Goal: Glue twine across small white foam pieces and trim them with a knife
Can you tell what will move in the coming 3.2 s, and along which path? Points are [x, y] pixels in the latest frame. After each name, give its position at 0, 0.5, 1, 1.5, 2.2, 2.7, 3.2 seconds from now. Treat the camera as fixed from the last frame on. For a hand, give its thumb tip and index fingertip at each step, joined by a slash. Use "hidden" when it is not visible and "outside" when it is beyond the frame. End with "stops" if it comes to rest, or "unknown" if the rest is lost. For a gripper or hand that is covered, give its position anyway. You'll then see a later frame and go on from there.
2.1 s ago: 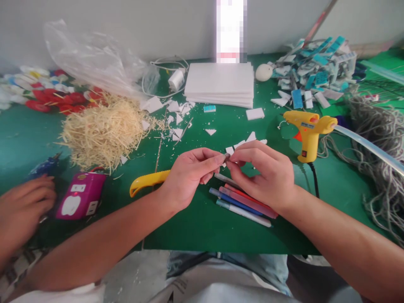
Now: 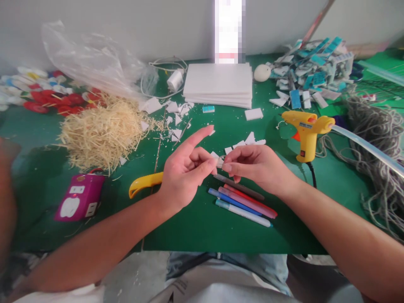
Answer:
gray twine with white foam pieces: [230, 152] [228, 153] [229, 153] [240, 151] [217, 39] [359, 3] hidden
left hand: [219, 160]/[213, 127] [204, 143]/[192, 121] [202, 146]/[198, 131] [219, 142]/[222, 144] unknown
right hand: [214, 179]/[225, 170] [223, 167]/[222, 172] [235, 156]/[232, 164] [261, 127]/[264, 113] [244, 134]/[237, 131] [239, 135]/[226, 131] [273, 127]/[253, 110]

